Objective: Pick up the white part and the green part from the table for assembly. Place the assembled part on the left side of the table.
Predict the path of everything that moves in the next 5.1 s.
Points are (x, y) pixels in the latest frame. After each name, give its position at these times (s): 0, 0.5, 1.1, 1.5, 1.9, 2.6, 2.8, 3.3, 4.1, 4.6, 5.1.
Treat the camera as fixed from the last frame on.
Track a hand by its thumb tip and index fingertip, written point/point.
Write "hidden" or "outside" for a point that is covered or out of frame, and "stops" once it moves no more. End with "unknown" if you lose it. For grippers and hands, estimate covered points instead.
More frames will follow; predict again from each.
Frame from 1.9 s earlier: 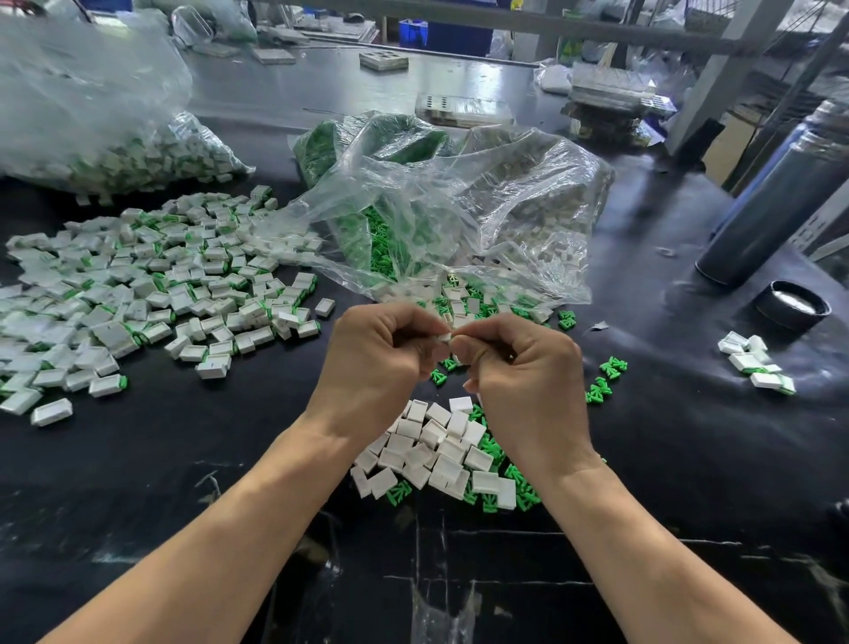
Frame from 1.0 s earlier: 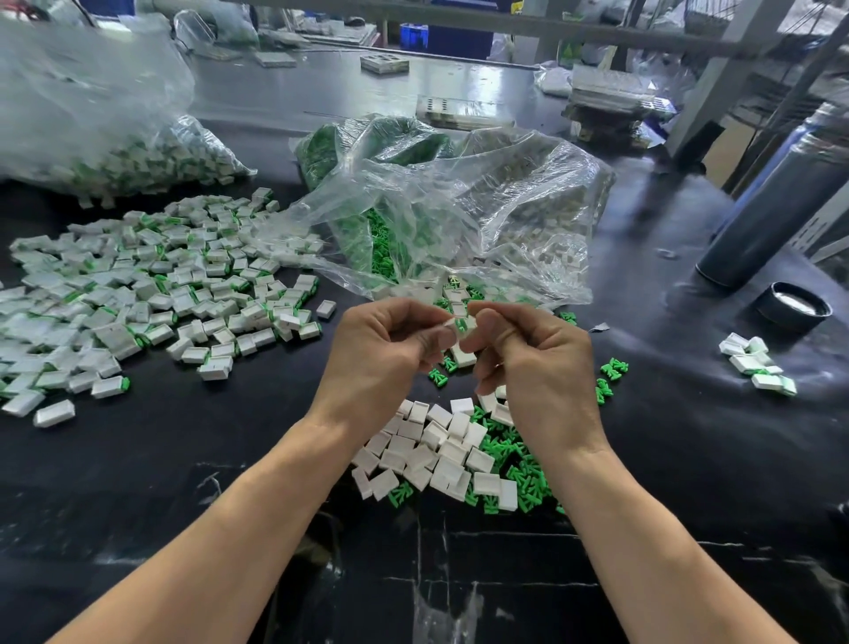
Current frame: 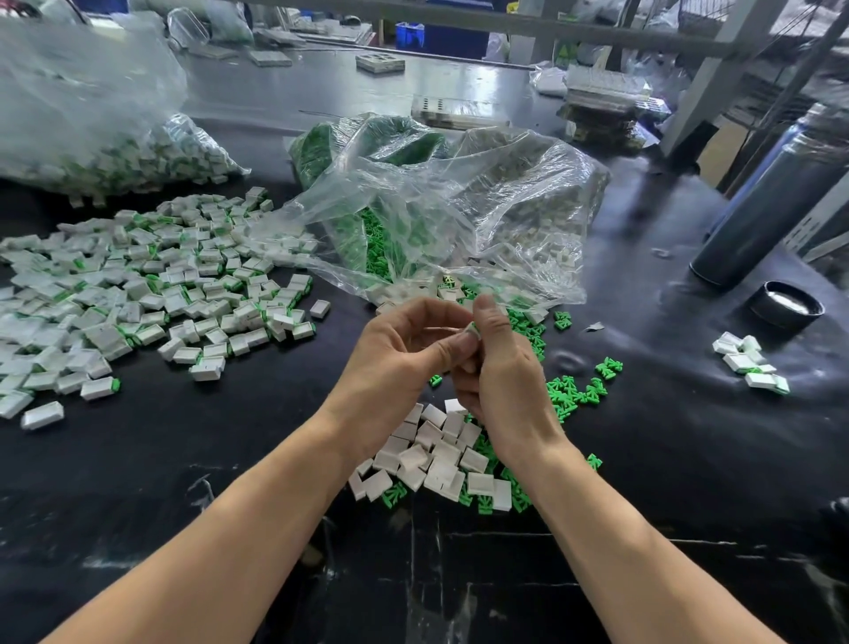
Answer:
white housing with green clip: (471, 329) (469, 329) (470, 328) (430, 313) hidden hidden hidden hidden hidden hidden hidden
small white housing: hidden hidden hidden hidden hidden hidden (401, 343) (403, 343) (435, 314) (437, 317) (443, 315)
small green clip: (435, 380) (435, 380) (435, 380) (435, 380) (435, 380) hidden hidden hidden (446, 311) (454, 310) (453, 316)
left hand: (475, 342)/(475, 330) (471, 338)/(470, 334) (474, 334)/(470, 331) (437, 320)/(432, 309) (302, 295)/(302, 282) (403, 340)/(431, 311) (394, 341)/(414, 334) (421, 355)/(426, 338) (436, 323)/(434, 307) (436, 311)/(441, 318) (441, 319)/(451, 313)
right hand: (483, 289)/(420, 340) (496, 301)/(438, 348) (493, 298)/(434, 353) (476, 307)/(474, 328) (493, 305)/(492, 344) (424, 370)/(419, 358) (424, 376)/(429, 363) (456, 337)/(452, 326) (455, 324)/(449, 312) (461, 321)/(456, 304) (457, 326)/(455, 315)

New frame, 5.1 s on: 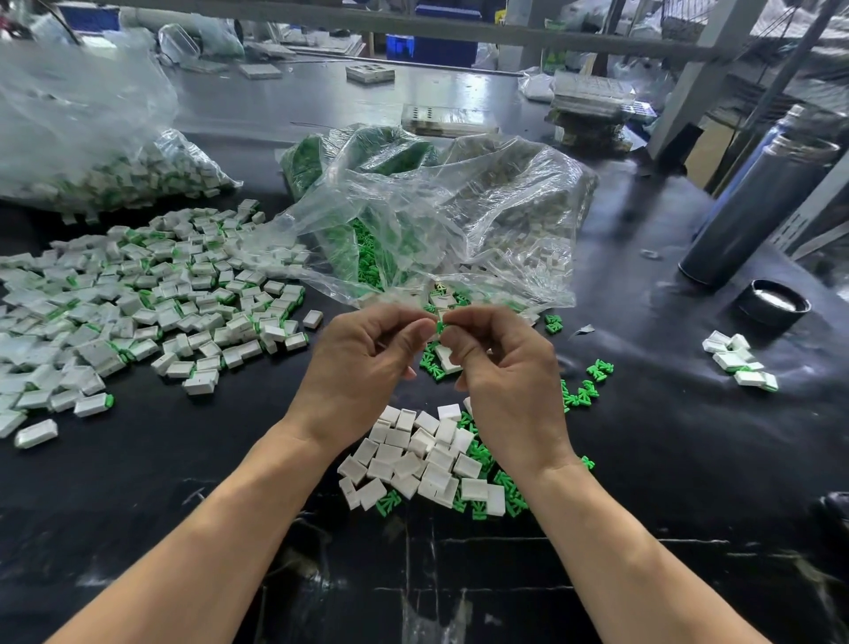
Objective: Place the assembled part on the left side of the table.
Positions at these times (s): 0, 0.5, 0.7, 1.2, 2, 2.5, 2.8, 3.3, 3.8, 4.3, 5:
small white housing: (432, 323) (428, 325) (428, 326) (428, 335) (454, 330) (469, 340) (465, 342) (468, 348) (462, 339) (468, 341) (474, 342)
small green clip: (440, 324) (438, 323) (437, 325) (436, 335) (464, 330) (477, 340) (471, 341) (475, 347) (469, 337) (473, 341) (480, 340)
left hand: (430, 327)/(440, 321) (429, 334)/(435, 327) (429, 335)/(433, 328) (422, 345)/(433, 334) (457, 337)/(453, 335) (466, 350)/(471, 347) (465, 350)/(471, 348) (462, 357)/(470, 355) (457, 351)/(465, 347) (462, 350)/(467, 340) (468, 349)/(472, 338)
right hand: (446, 333)/(444, 322) (444, 328)/(445, 325) (443, 331)/(442, 333) (440, 342)/(438, 344) (493, 284)/(431, 363) (489, 305)/(437, 352) (495, 312)/(447, 364) (480, 305)/(425, 341) (479, 304)/(417, 341) (481, 306)/(438, 373) (487, 309)/(456, 342)

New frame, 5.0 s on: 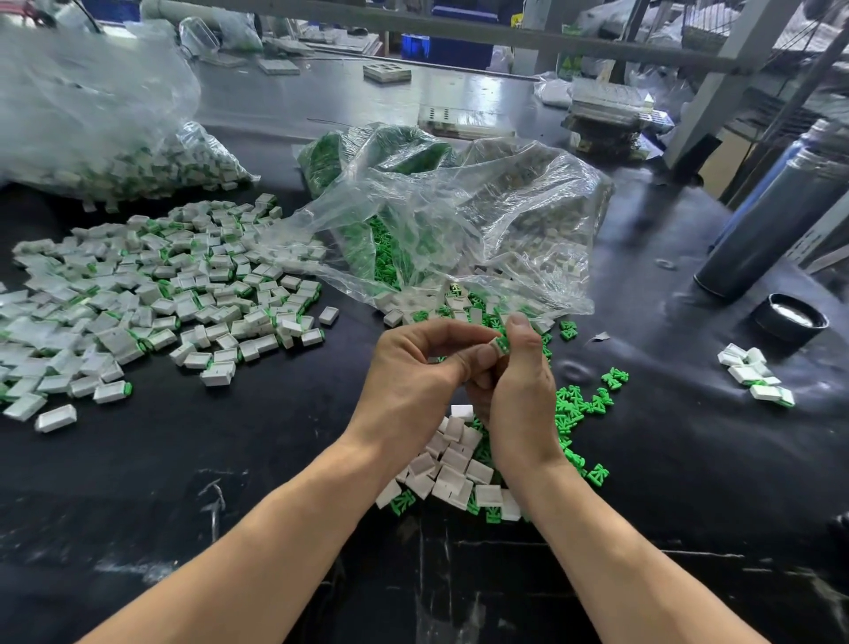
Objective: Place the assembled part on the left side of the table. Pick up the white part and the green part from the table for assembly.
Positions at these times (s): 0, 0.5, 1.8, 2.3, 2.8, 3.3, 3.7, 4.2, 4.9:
small white housing: hidden hidden (418, 354) (418, 354) (417, 357) (442, 333) (448, 331) (451, 330) (448, 343)
small green clip: hidden hidden hidden hidden hidden (463, 328) (460, 325) (459, 332) (452, 343)
left hand: (487, 352)/(492, 341) (489, 348)/(495, 339) (334, 315)/(335, 309) (389, 329)/(398, 316) (405, 355)/(432, 339) (446, 343)/(432, 328) (448, 341)/(444, 323) (452, 342)/(448, 326) (437, 353)/(446, 340)
right hand: (509, 313)/(476, 345) (506, 317)/(456, 342) (498, 314)/(498, 355) (447, 368)/(447, 352) (457, 347)/(458, 346) (469, 333)/(469, 323) (460, 337)/(464, 314) (466, 335)/(464, 319) (458, 347)/(454, 344)

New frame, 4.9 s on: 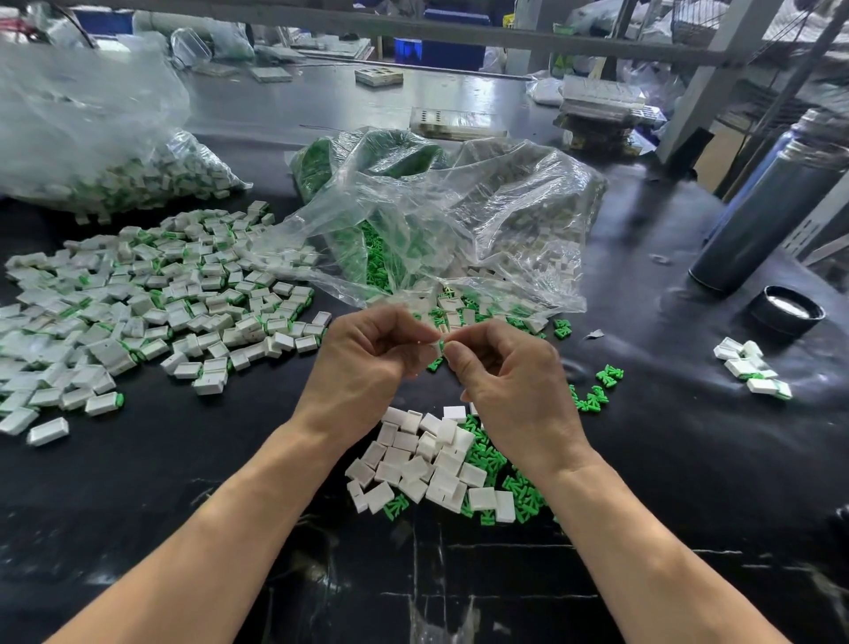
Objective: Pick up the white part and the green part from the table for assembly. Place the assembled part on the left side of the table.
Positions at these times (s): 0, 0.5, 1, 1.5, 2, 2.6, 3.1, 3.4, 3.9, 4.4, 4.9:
small white housing: (438, 345) (434, 355) (444, 337) (465, 342) (469, 344) (467, 345) (465, 345) (466, 340) (446, 340) (443, 346) hidden
small green clip: (443, 345) (440, 352) (450, 338) (472, 342) (476, 344) (475, 341) (474, 339) (473, 338) hidden hidden hidden
left hand: (429, 355)/(436, 342) (421, 366)/(433, 356) (437, 348)/(441, 334) (466, 351)/(466, 344) (470, 355)/(472, 348) (471, 351)/(472, 350) (470, 351)/(470, 350) (466, 347)/(464, 345) (455, 346)/(448, 343) (441, 355)/(446, 347) (337, 329)/(339, 325)
right hand: (449, 349)/(445, 346) (444, 355)/(440, 359) (457, 335)/(451, 340) (480, 301)/(439, 377) (480, 305)/(445, 373) (486, 319)/(428, 356) (489, 320)/(435, 370) (493, 304)/(447, 371) (455, 338)/(452, 339) (454, 342)/(450, 345) (482, 333)/(481, 344)

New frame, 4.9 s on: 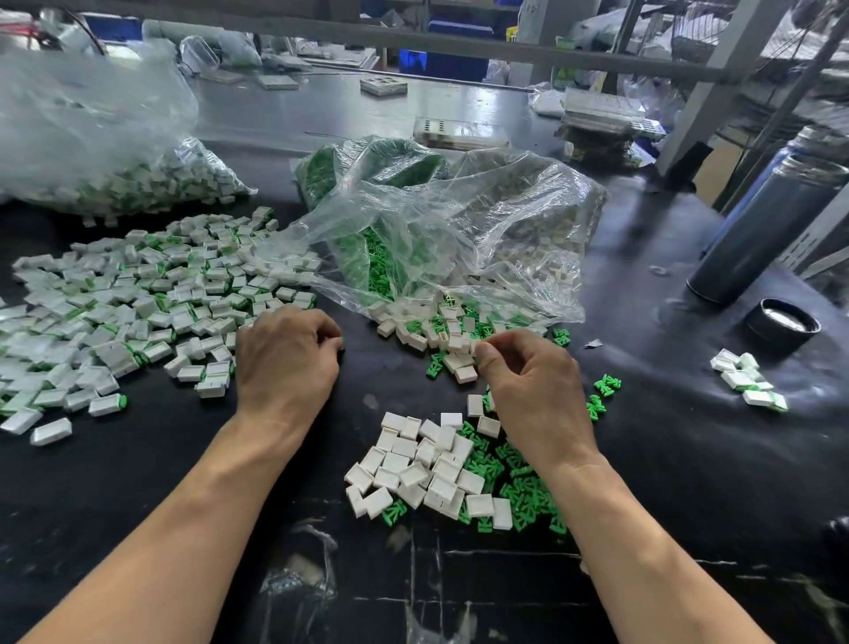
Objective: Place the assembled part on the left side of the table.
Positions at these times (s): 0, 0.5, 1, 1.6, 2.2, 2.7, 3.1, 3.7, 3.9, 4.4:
small white housing: hidden hidden hidden (408, 370) (434, 344) (452, 345) (443, 336) (446, 342) stops
left hand: (339, 334)/(341, 330) (420, 365)/(438, 348) (409, 366)/(439, 337) (408, 371)/(428, 353) (435, 355)/(440, 341) (457, 352)/(457, 340) (450, 343)/(452, 331) (451, 353)/(454, 333) stops
right hand: (481, 341)/(480, 352) (515, 351)/(515, 356) (491, 372)/(494, 372) (488, 379)/(475, 379) (483, 382)/(486, 390) (468, 353)/(461, 339) (462, 352)/(460, 337) (466, 343)/(465, 328) (461, 348)/(462, 336) (464, 343)/(460, 347)

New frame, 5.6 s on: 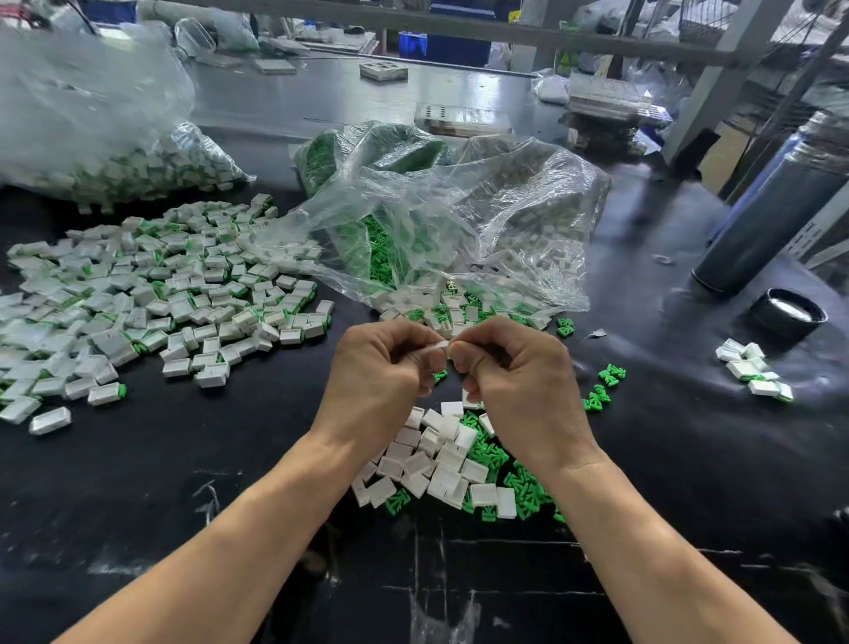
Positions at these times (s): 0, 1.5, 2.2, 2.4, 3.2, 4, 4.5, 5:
small white housing: (442, 345) (480, 339) (481, 345) (479, 344) (476, 343) (474, 344) (476, 341) (441, 323)
small green clip: (450, 345) (489, 338) (486, 340) (484, 339) (481, 339) (482, 339) (482, 338) (447, 321)
left hand: (438, 353)/(449, 356) (482, 346)/(483, 342) (489, 353)/(486, 342) (488, 348)/(486, 343) (483, 349)/(481, 346) (480, 349)/(480, 345) (481, 348)/(481, 344) (450, 332)/(445, 322)
right hand: (456, 349)/(450, 353) (504, 299)/(445, 362) (502, 304)/(436, 334) (502, 310)/(447, 352) (494, 322)/(449, 365) (492, 319)/(441, 368) (491, 320)/(443, 369) (476, 318)/(470, 329)

